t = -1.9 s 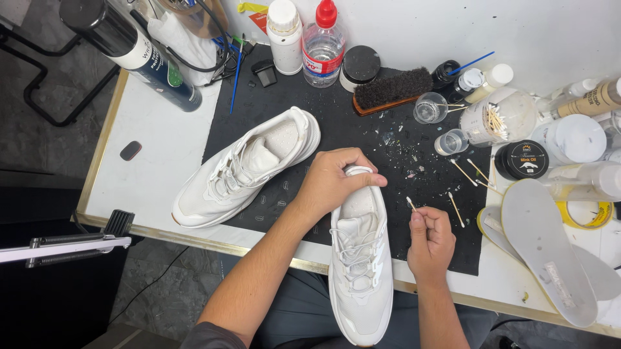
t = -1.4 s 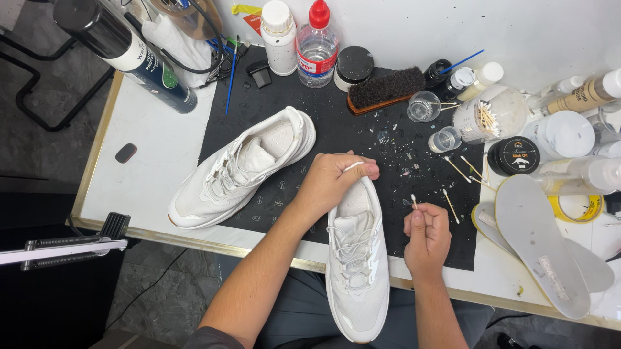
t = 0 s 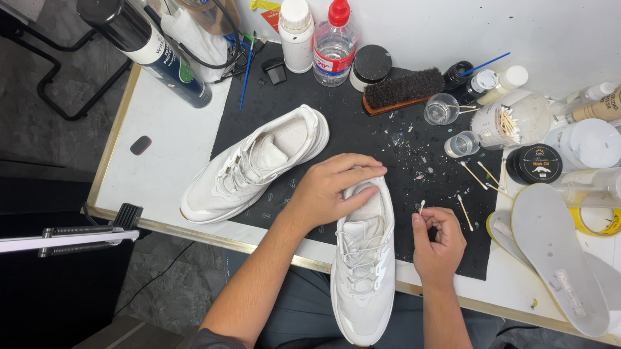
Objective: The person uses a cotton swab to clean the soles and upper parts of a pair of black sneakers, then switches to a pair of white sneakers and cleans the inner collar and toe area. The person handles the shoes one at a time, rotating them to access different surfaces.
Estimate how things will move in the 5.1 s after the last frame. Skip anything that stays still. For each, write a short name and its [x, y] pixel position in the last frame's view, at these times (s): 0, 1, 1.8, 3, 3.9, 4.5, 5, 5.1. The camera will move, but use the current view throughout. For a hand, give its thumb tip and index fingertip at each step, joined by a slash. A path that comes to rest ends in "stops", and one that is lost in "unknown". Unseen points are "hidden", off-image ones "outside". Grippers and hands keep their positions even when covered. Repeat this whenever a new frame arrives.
white HOKA sneaker: [364, 258] [364, 261] [347, 283] [362, 282] [362, 280] [363, 284] [356, 271] [355, 263]
wooden cotton swab: [422, 208] [475, 205] stops
left hand: [372, 191]/[381, 173] [379, 235]/[379, 217] [377, 272]/[373, 260] [383, 257]/[375, 252] [384, 256]/[376, 253] [387, 256]/[378, 254] [380, 232]/[371, 234] [370, 218]/[368, 223]
right hand: [416, 215]/[423, 214] [398, 257]/[402, 235] [410, 214]/[394, 206] [399, 215]/[406, 210] [400, 214]/[401, 206] [392, 210]/[393, 205] [398, 196]/[400, 191] [428, 202]/[433, 190]

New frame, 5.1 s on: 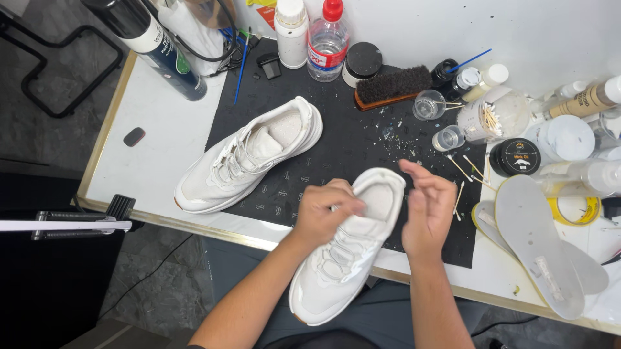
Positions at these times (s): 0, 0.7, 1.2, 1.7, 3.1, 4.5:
white HOKA sneaker: [346, 250] [372, 223] [405, 196] [392, 191] [415, 210] [442, 241]
left hand: [361, 206]/[358, 212] [325, 167]/[357, 180] [304, 208]/[312, 162] [328, 206]/[299, 151] [348, 249]/[321, 177] [344, 223]/[348, 191]
right hand: [415, 190]/[420, 179] [421, 224]/[414, 188] [441, 233]/[438, 191] [445, 231]/[465, 198] [503, 233]/[479, 188] [511, 252]/[503, 227]

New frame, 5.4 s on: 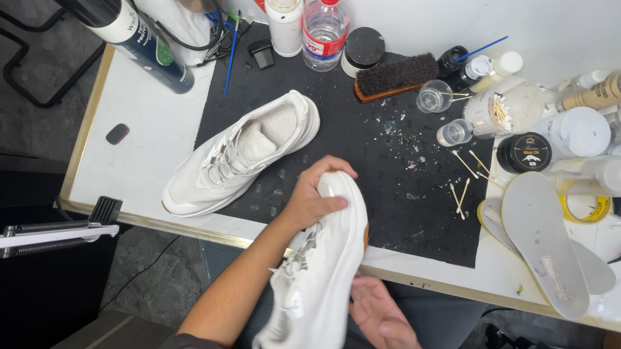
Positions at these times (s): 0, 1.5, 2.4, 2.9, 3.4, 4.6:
wooden cotton swab: hidden hidden [453, 100] [393, 236] [387, 227] [390, 233]
left hand: [347, 203]/[350, 177] [333, 243]/[368, 197] [338, 240]/[368, 195] [347, 250]/[376, 198] [350, 252]/[380, 196] [349, 252]/[380, 194]
right hand: [381, 322]/[354, 276] [515, 112]/[534, 99] [465, 108]/[467, 108] [411, 237]/[412, 226] [400, 229]/[399, 220] [403, 231]/[402, 224]

